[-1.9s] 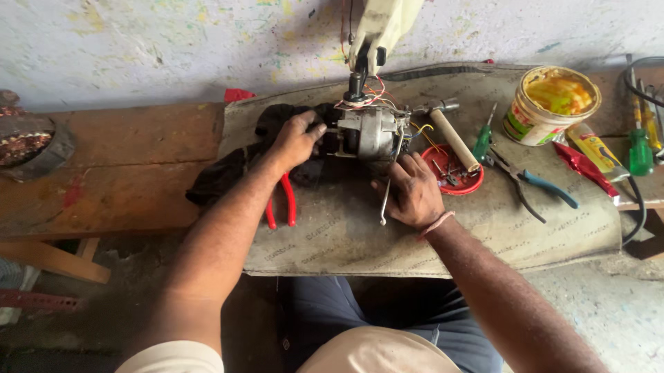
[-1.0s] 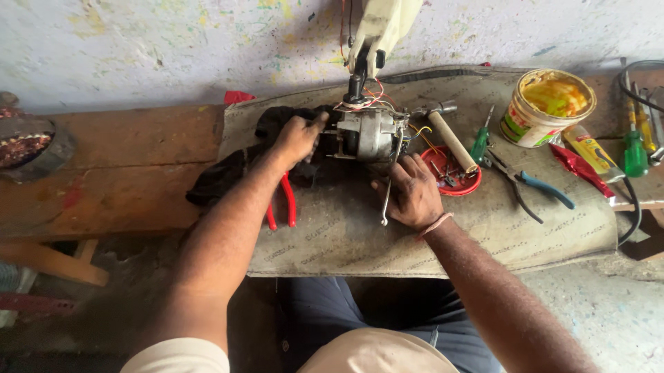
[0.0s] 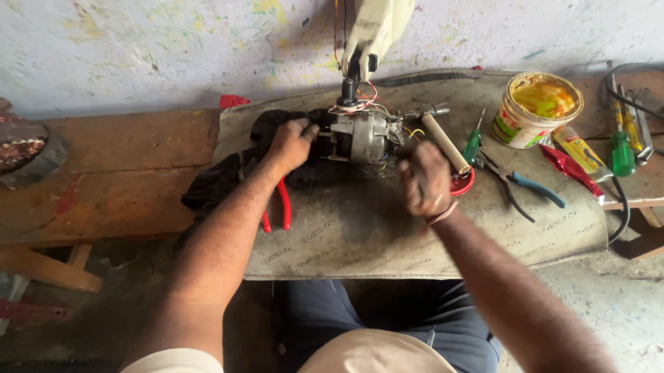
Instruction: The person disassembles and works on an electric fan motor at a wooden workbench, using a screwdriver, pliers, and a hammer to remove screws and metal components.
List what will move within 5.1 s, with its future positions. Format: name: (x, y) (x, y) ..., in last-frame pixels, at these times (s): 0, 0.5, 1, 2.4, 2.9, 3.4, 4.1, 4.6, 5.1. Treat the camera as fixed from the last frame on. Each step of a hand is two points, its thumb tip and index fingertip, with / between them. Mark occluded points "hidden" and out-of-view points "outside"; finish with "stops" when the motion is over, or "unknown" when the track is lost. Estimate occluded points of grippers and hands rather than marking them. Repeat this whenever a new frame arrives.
steel ring spanner: (418, 184) (420, 151) (418, 66) (380, 181) stops
left hand: (317, 125)/(311, 129) (320, 127)/(321, 135) (320, 126)/(319, 137) (319, 117)/(312, 142) (319, 122)/(314, 131) (319, 126)/(313, 138) (317, 119)/(308, 145) stops
right hand: (405, 164)/(403, 154) (389, 144)/(396, 142) (401, 84)/(399, 94) (369, 187)/(378, 178) stops

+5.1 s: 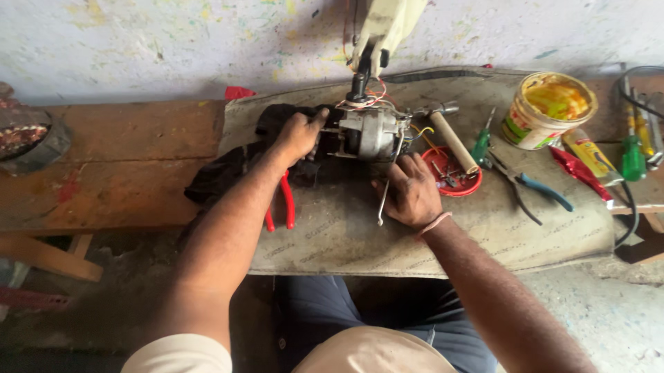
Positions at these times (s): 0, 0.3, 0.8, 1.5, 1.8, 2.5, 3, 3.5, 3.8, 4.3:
cream plastic fan base: (389, 26) (389, 26) (389, 26) (389, 26) (389, 26) outside outside outside outside outside
steel ring spanner: (390, 178) (413, 174) (404, 78) (404, 165) (433, 158) (377, 211) (347, 201) (340, 196) (405, 179) (536, 155)
left hand: (327, 113)/(314, 140) (372, 132)/(334, 87) (349, 128)/(303, 91) (373, 167)/(342, 93) (361, 162)/(368, 94) (379, 68)/(367, 51) (379, 78)/(356, 54) (373, 76)/(351, 53) (375, 74)/(353, 55) (365, 81)/(346, 67)
right hand: (377, 185)/(389, 175) (399, 165)/(405, 166) (376, 104)/(392, 57) (385, 177)/(396, 145) (403, 161)/(422, 133) (361, 205)/(364, 193) (339, 201)/(338, 187) (360, 204)/(351, 186) (425, 196)/(416, 178) (543, 170)/(540, 161)

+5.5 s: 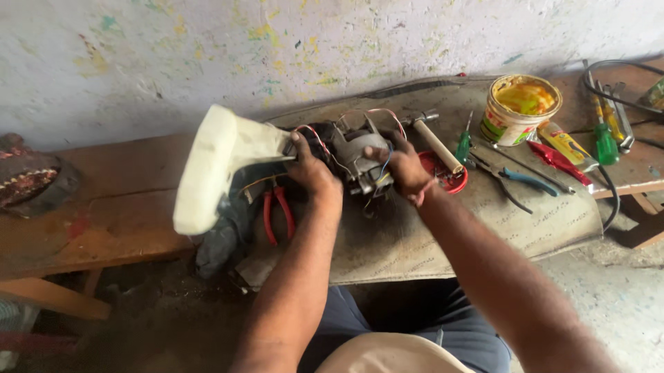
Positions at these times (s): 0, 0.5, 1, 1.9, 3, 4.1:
grey metal fan motor: (363, 155) (360, 149) (360, 152) (363, 152) (364, 148) (361, 134)
cream plastic fan base: (223, 161) (226, 177) (213, 164) (213, 164) (226, 200) (349, 266)
steel ring spanner: (529, 168) (529, 168) (529, 168) (513, 166) hidden (431, 108)
left hand: (297, 133)/(297, 130) (303, 156)/(307, 155) (339, 107)/(337, 102) (334, 122)/(332, 120) (282, 189)/(291, 152) (368, 215)/(330, 199)
right hand: (371, 151)/(373, 131) (377, 146)/(373, 127) (509, 182)/(519, 180) (542, 176)/(537, 164) (371, 183)/(397, 151) (431, 98)/(432, 98)

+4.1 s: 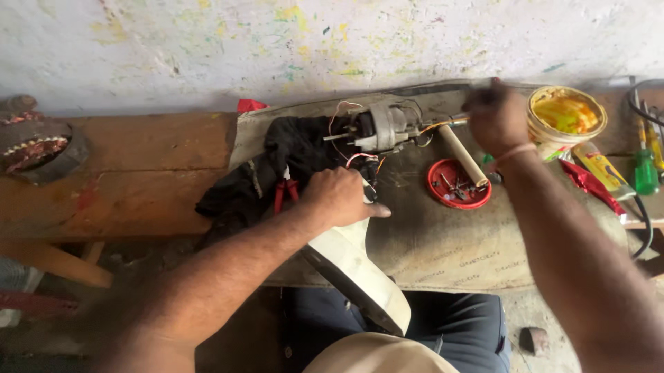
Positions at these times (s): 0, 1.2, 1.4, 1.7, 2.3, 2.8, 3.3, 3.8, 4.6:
steel ring spanner: (472, 112) (424, 203) (431, 194) (503, 111) (447, 120) (434, 120) (409, 86) (398, 44) (382, 112)
left hand: (380, 214)/(342, 193) (335, 120)/(330, 142) (339, 121)/(331, 135) (338, 129)/(331, 135) (333, 127)/(326, 133) (385, 115)/(362, 91) (391, 136)/(369, 105) (391, 135)/(369, 105) (392, 143)/(369, 101)
right hand: (462, 94)/(462, 94) (400, 193)/(400, 198) (411, 184)/(408, 194) (493, 94)/(461, 108) (431, 106)/(422, 112) (421, 109)/(419, 115) (407, 107)/(408, 106) (400, 67)/(403, 84) (405, 114)/(404, 112)

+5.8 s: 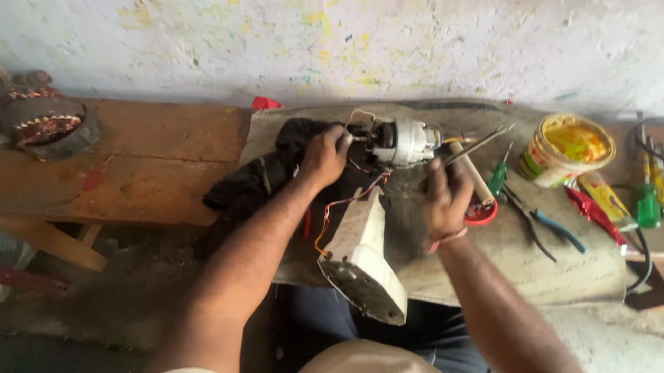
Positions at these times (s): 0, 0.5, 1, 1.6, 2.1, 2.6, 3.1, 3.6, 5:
steel ring spanner: (469, 149) (435, 184) (436, 181) (436, 182) (436, 181) (504, 75) (450, 77) (423, 80) (432, 233)
left hand: (350, 136)/(346, 137) (348, 132)/(341, 149) (350, 129)/(344, 140) (352, 133)/(345, 139) (350, 131)/(343, 138) (403, 151)/(368, 106) (401, 155)/(364, 108) (404, 156)/(367, 111) (351, 131)/(346, 133)
right hand: (436, 162)/(431, 170) (414, 191)/(410, 192) (414, 187)/(412, 187) (414, 188)/(411, 184) (413, 189)/(410, 185) (475, 78)/(469, 93) (432, 86)/(430, 103) (413, 87)/(416, 104) (415, 214)/(417, 213)

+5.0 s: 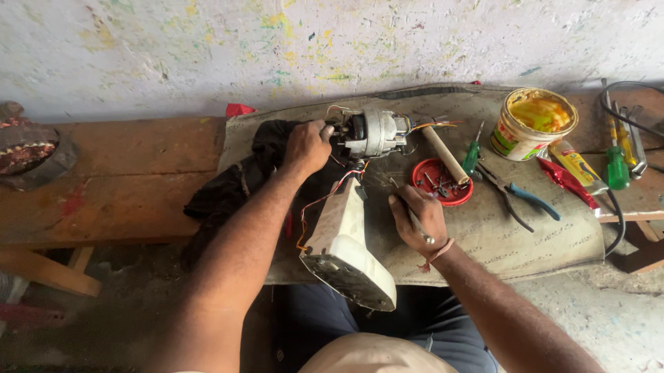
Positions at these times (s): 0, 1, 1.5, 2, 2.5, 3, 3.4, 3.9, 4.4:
grey metal fan motor: (373, 133) (369, 135) (374, 133) (363, 130) (382, 134) (361, 133) (359, 138) stops
steel ring spanner: (412, 214) (406, 218) (402, 216) (395, 213) (383, 206) (371, 199) stops
hammer with pale wooden handle: (442, 151) (442, 151) (442, 151) (442, 151) (442, 151) (434, 136) (451, 121) (486, 111) (418, 148)
left hand: (330, 127)/(325, 129) (327, 126)/(322, 145) (330, 129)/(324, 135) (322, 127)/(316, 144) (407, 125)/(370, 107) (359, 105)/(350, 106) (353, 113)/(345, 117) (355, 113)/(351, 113) (356, 113)/(352, 114)
right hand: (393, 198)/(395, 196) (388, 201)/(393, 198) (385, 204)/(392, 197) (381, 205)/(388, 195) (379, 193)/(371, 177) (437, 151)/(450, 147) (454, 128)/(460, 128) (473, 126)/(468, 127) (411, 162)/(412, 169)

